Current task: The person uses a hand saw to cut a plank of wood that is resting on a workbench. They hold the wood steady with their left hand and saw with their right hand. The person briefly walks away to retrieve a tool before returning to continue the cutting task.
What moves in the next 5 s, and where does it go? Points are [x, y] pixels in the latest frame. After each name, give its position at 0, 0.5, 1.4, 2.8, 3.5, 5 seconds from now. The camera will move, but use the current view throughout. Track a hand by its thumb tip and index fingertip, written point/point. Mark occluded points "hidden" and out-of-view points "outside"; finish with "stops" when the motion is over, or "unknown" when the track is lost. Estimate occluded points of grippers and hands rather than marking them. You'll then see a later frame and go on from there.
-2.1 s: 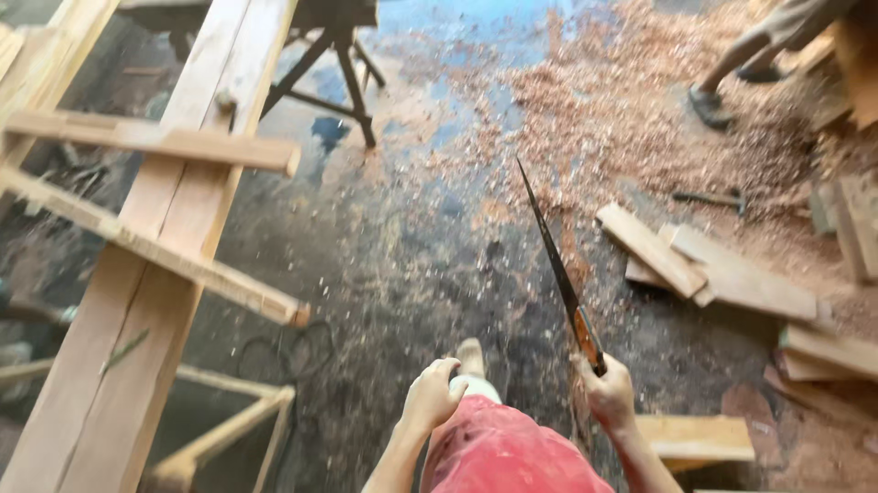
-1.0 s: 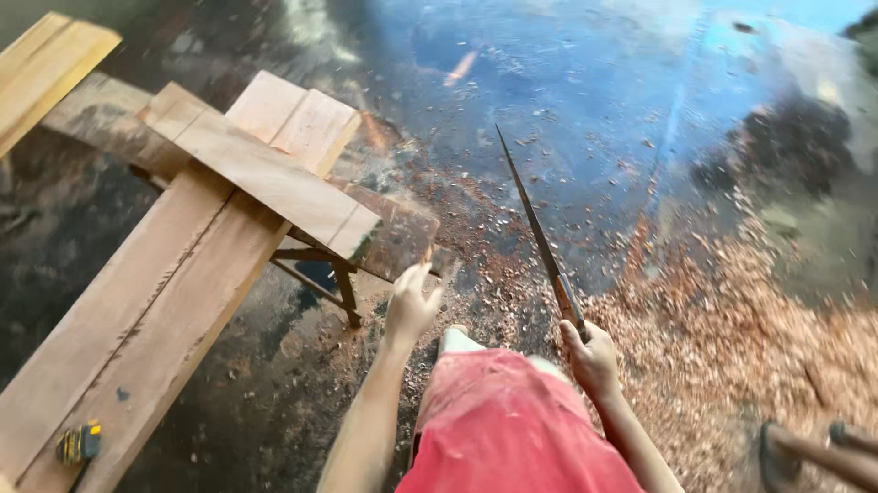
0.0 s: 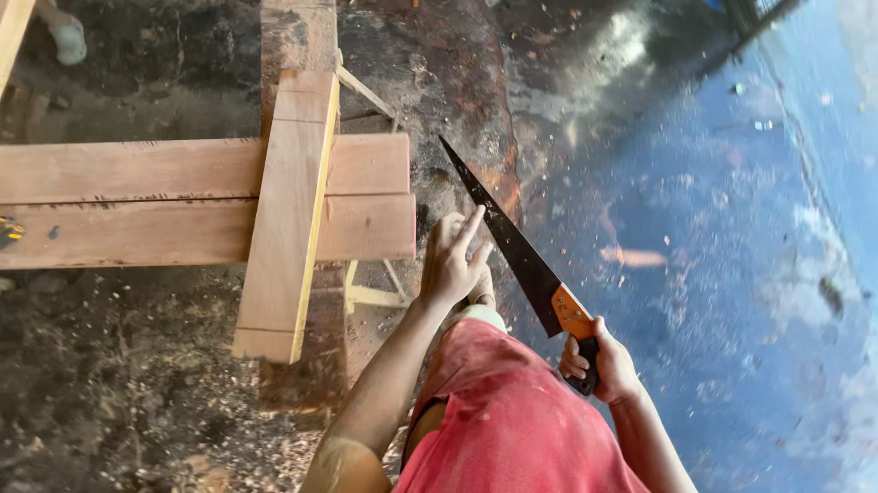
hand saw with orange and black handle: [527, 267] [487, 115] [366, 51] [364, 62] [311, 82] [352, 76]
short wooden plank with marked cut lines: [287, 218] [287, 218] [293, 204] [296, 216] [300, 217] [304, 221]
left hand: [490, 245]/[481, 210] [437, 135]/[432, 142] [302, 104]/[274, 105] [282, 94]/[280, 110] stops
right hand: [603, 313]/[578, 351] [542, 131]/[547, 161] [423, 35]/[447, 57] [416, 42]/[427, 54] [374, 78]/[375, 81] [409, 57]/[424, 66]

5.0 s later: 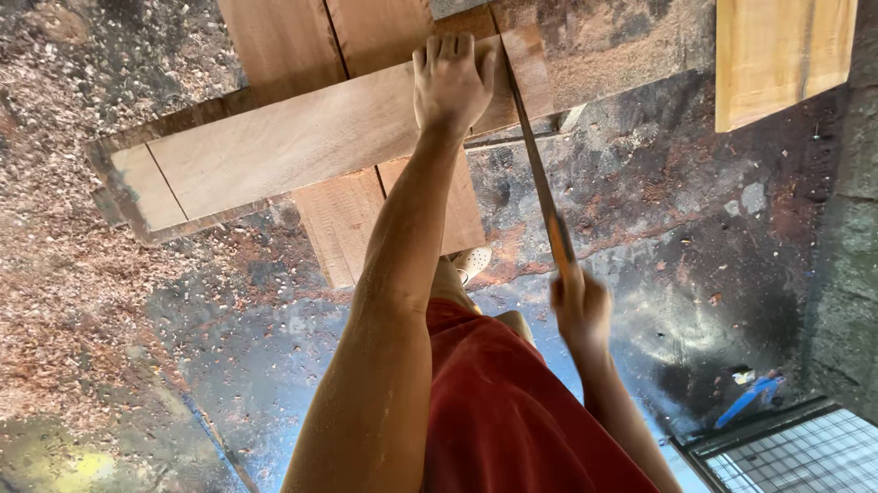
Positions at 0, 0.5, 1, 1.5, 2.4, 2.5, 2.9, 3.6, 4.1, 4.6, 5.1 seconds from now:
hand saw with orange and black handle: [536, 171] [543, 183] [543, 203] [542, 217] [529, 152] [539, 205] [528, 118] [539, 193] [532, 175] [539, 156] [549, 154]
short wooden plank with marked cut lines: [329, 131] [332, 130] [334, 133] [330, 121] [333, 126] [331, 123] [328, 125] [326, 121] [333, 119] [357, 125] [385, 109]
left hand: [490, 50]/[469, 51] [496, 54]/[473, 47] [493, 59]/[470, 50] [492, 53]/[470, 42] [496, 57]/[476, 39] [494, 56]/[473, 43] [496, 51]/[471, 30] [498, 57]/[477, 49] [498, 62]/[476, 59] [484, 38]/[466, 36] [492, 43]/[466, 26]
right hand: [564, 262]/[556, 279] [572, 270]/[556, 291] [575, 296]/[557, 318] [577, 308]/[555, 332] [549, 233]/[540, 259] [568, 293]/[550, 320] [553, 208]/[544, 226] [572, 293]/[548, 316] [561, 284]/[542, 306] [563, 234]/[551, 249] [558, 258]/[551, 265]

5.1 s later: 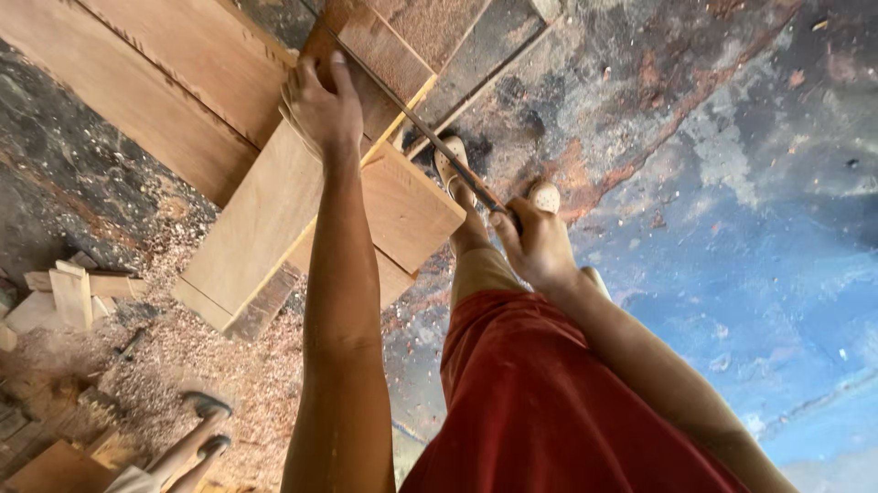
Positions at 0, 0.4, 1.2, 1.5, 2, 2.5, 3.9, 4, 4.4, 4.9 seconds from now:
hand saw with orange and black handle: [423, 126] [469, 182] [394, 130] [409, 133] [413, 164] [445, 224] [385, 162] [365, 146] [411, 172] [439, 218]
short wooden plank with marked cut lines: [294, 179] [290, 202] [285, 219] [286, 220] [308, 242] [299, 253] [294, 261] stops
left hand: [329, 62]/[307, 63] [324, 73]/[317, 84] [319, 77]/[311, 91] [329, 79]/[323, 91] [332, 107]/[326, 117] [339, 128]/[336, 142] [336, 129]/[324, 136] [340, 130]/[329, 137] stops
right hand: [495, 215]/[505, 220] [542, 260]/[548, 273] [475, 193]/[488, 218] [494, 200]/[507, 233] [497, 251]/[509, 271] [505, 285]/[519, 293] [473, 231]/[490, 248] [451, 213]/[461, 221] [495, 242]/[508, 260] [517, 294]/[527, 315]

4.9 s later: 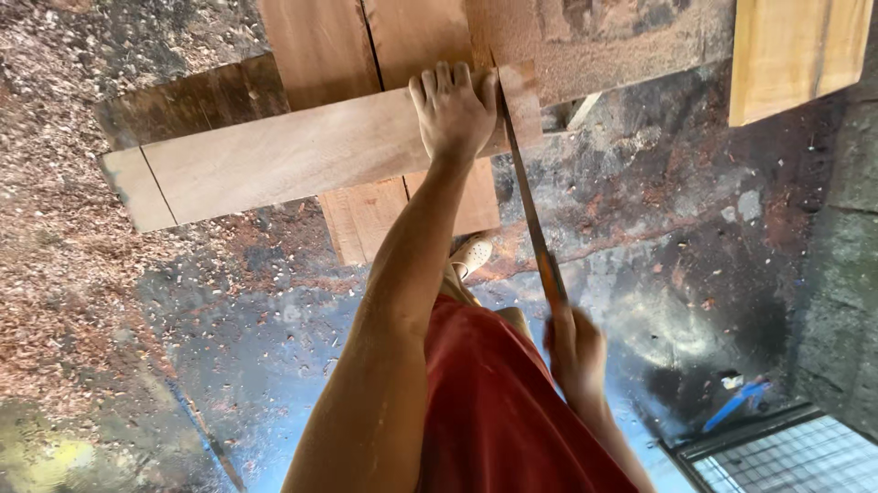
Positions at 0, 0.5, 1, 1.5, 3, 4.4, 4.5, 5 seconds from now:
hand saw with orange and black handle: [528, 205] [533, 211] [534, 224] [538, 237] [537, 227] [522, 183] [534, 234] [537, 230]
right hand: [564, 303]/[550, 324] [562, 299]/[546, 324] [560, 314]/[550, 332] [572, 327]/[554, 351] [568, 326]/[550, 348] [553, 268]/[539, 298] [565, 329]/[548, 356] [566, 325]/[550, 346]

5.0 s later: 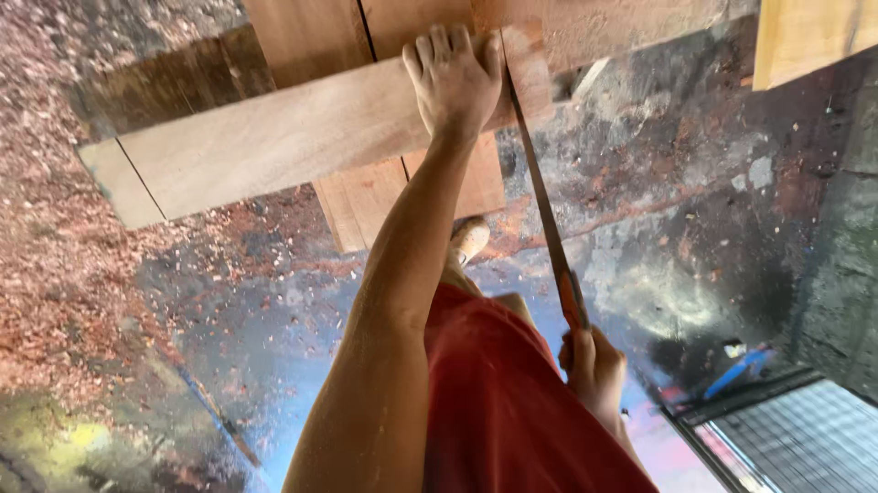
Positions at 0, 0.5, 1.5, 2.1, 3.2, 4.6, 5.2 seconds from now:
hand saw with orange and black handle: [546, 212] [551, 232] [554, 236] [542, 200] [521, 109] [534, 151] [528, 118]
short wooden plank with marked cut lines: [317, 126] [318, 134] [321, 132] [322, 136] [328, 143] [326, 126] [328, 129]
right hand: [578, 311]/[561, 334] [585, 329]/[568, 345] [593, 337]/[574, 352] [575, 297]/[565, 312] [557, 216]/[548, 244] [558, 254]/[556, 262] [553, 217]/[542, 242]

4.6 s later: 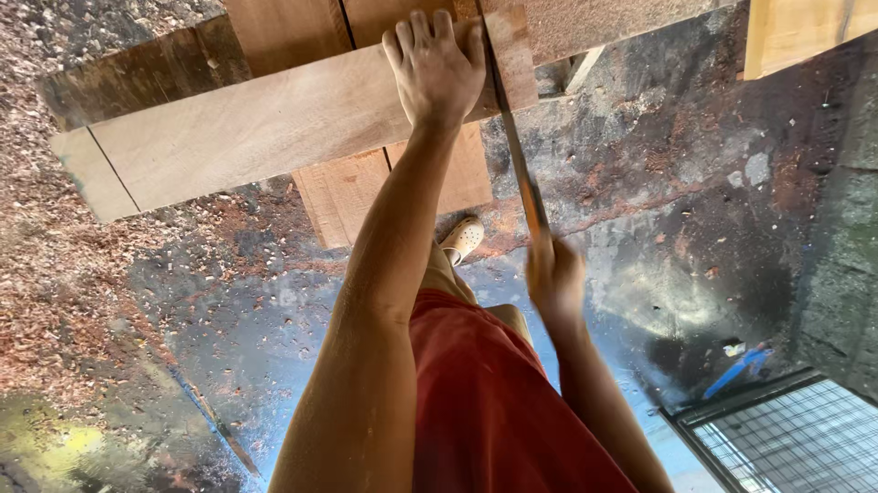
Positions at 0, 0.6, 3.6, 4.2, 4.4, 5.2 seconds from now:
hand saw with orange and black handle: [512, 137] [505, 103] [513, 170] [511, 166] [521, 208] [506, 144]
right hand: [537, 243]/[537, 252] [533, 206]/[523, 232] [543, 272]/[532, 296] [535, 262]/[530, 284] [552, 300]/[537, 327] [533, 236]/[521, 265]

